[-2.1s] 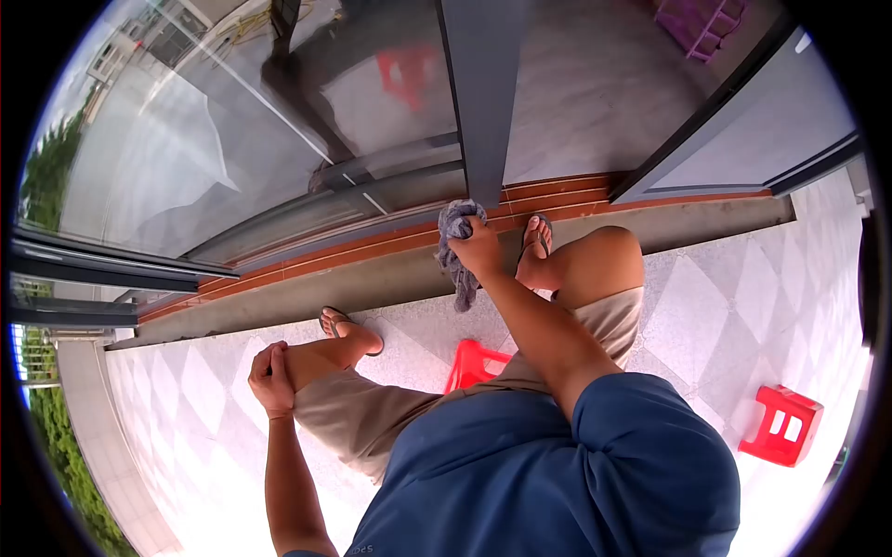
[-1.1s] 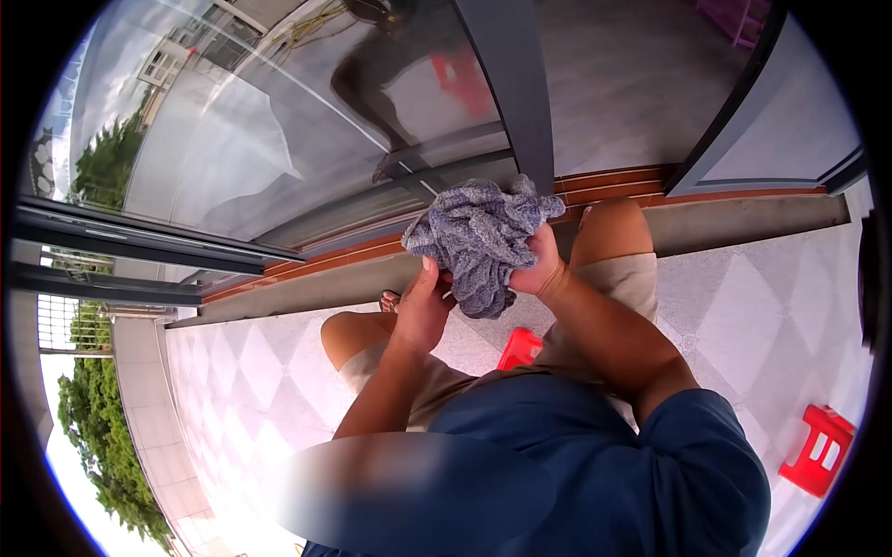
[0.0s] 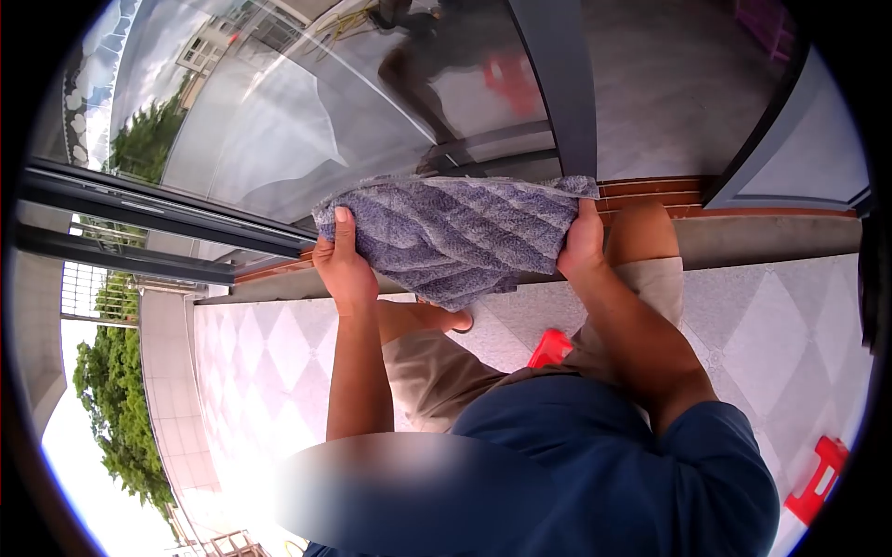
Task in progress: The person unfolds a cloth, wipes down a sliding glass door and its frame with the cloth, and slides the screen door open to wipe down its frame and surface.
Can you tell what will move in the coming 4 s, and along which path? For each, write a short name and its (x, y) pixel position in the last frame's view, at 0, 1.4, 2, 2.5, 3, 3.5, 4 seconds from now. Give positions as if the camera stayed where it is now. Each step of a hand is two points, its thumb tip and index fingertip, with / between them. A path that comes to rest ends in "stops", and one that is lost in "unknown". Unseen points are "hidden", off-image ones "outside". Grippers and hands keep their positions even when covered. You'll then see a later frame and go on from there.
purple-gray striped cloth: (454, 234) (464, 274) (499, 220) (587, 222) (593, 111) (593, 108) (597, 116)
left hand: (338, 212)/(347, 207) (448, 250)/(441, 240) (390, 244)/(394, 219) (389, 284)/(382, 270) (399, 281)/(396, 277) (384, 281)/(381, 280) (386, 280)/(383, 278)
right hand: (580, 187)/(551, 182) (461, 246)/(462, 224) (567, 131)/(526, 123) (580, 175)/(573, 164) (570, 67)/(577, 53) (570, 64)/(576, 50) (575, 74)/(579, 60)

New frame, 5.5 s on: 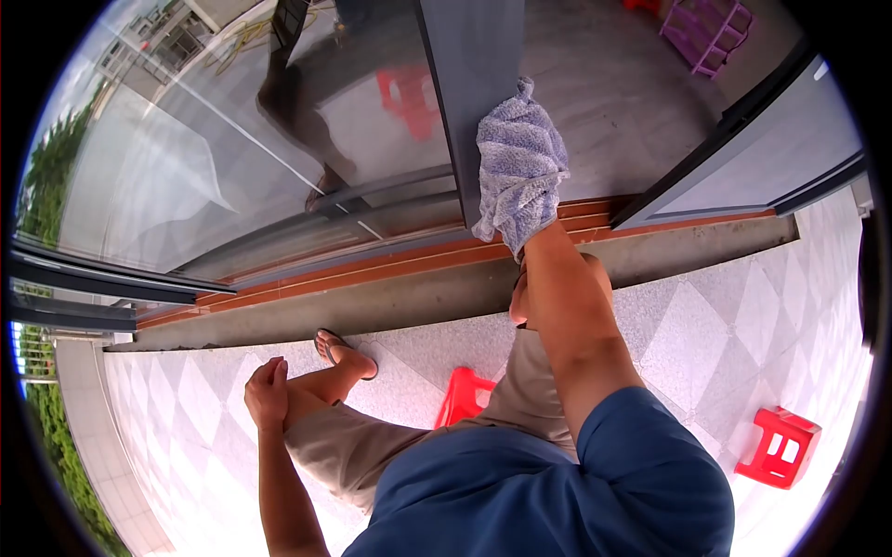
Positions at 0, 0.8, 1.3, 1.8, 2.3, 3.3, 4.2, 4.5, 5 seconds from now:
purple-gray striped cloth: (520, 168) (507, 163) (505, 174) (496, 171) (510, 165) (513, 166) (508, 175) stops
right hand: (500, 115)/(509, 101) (487, 131)/(499, 112) (486, 146)/(495, 126) (475, 135)/(484, 117) (489, 129)/(499, 107) (486, 129)/(493, 110) (487, 129)/(493, 114) (487, 132)/(492, 119) (489, 133)/(493, 123)

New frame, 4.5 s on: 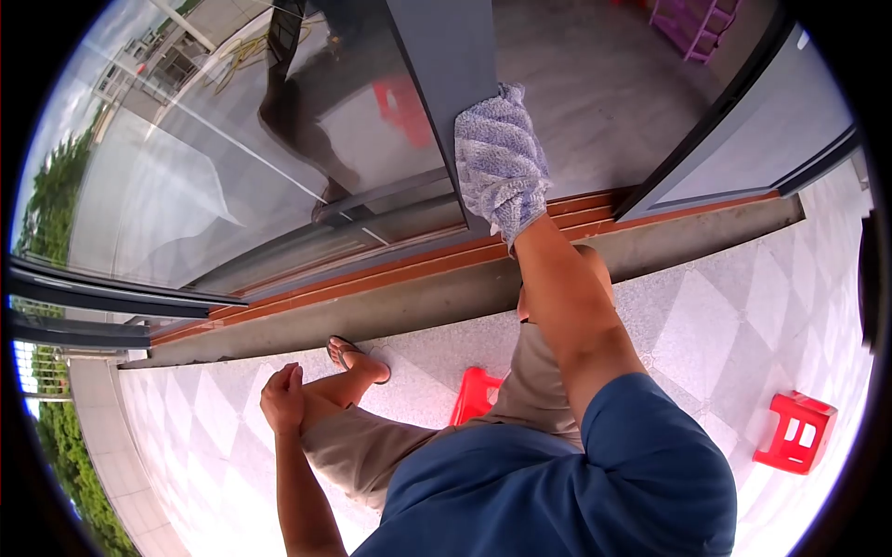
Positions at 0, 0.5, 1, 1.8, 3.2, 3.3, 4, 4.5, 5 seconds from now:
purple-gray striped cloth: (500, 163) (498, 168) (500, 166) (503, 170) (490, 162) (488, 161) (492, 168) (489, 161) (444, 45)
right hand: (475, 132)/(479, 119) (477, 133)/(480, 123) (471, 130)/(475, 119) (479, 144)/(481, 123) (462, 145)/(474, 118) (460, 140)/(471, 113) (468, 146)/(477, 124) (462, 134)/(472, 120) (421, 41)/(428, 36)

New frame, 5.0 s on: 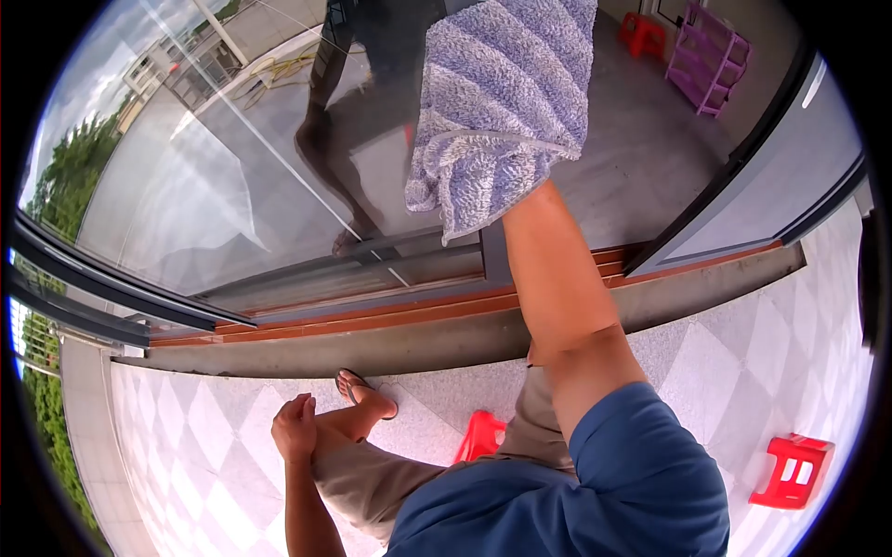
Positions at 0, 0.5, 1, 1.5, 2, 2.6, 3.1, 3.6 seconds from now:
purple-gray striped cloth: (499, 109) (509, 259) (525, 17) (497, 13) (509, 206) (548, 26) hidden hidden
right hand: (478, 102)/(485, 98) (494, 231)/(498, 227) outside (460, 9)/outside (472, 210)/(478, 186) outside unknown

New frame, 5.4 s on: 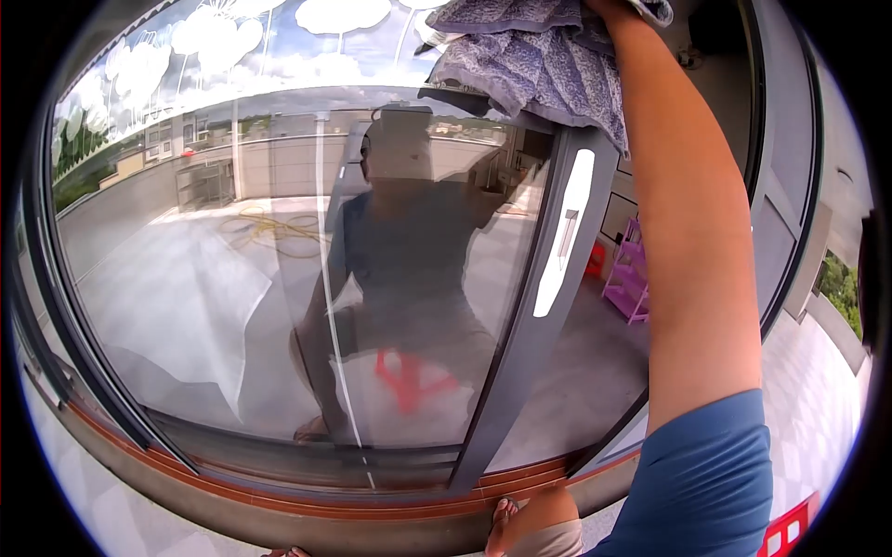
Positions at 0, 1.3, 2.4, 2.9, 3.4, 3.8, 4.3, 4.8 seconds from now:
purple-gray striped cloth: (537, 58) (529, 147) (512, 143) (528, 135) (515, 147) (511, 151) (511, 136) (510, 203)
left hand: outside/(281, 556) outside outside outside outside outside outside outside
right hand: outside (513, 54)/(534, 12) (506, 48)/(529, 0) (502, 24)/outside (496, 60)/(529, 5) (531, 66)/(533, 19) (514, 31)/outside (511, 126)/(530, 68)

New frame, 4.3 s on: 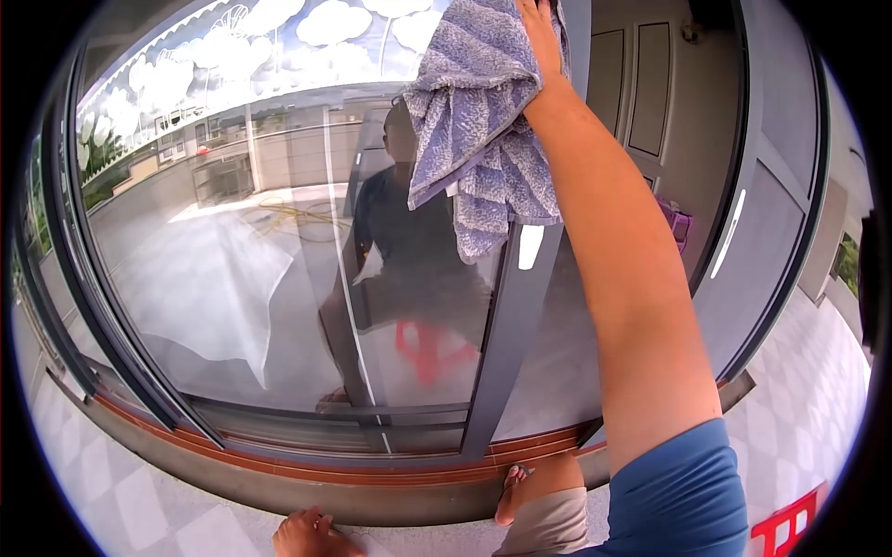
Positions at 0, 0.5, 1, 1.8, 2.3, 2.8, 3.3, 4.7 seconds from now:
purple-gray striped cloth: (484, 114) (485, 169) (434, 139) (439, 328) (477, 315) (489, 420) (502, 399) (486, 361)
right hand: (477, 26)/outside (481, 106)/(492, 56) (459, 58)/(458, 8) (455, 279)/(451, 243) (509, 232)/(536, 208) (493, 401)/(506, 386) (521, 374)/(510, 365) (499, 283)/(536, 274)

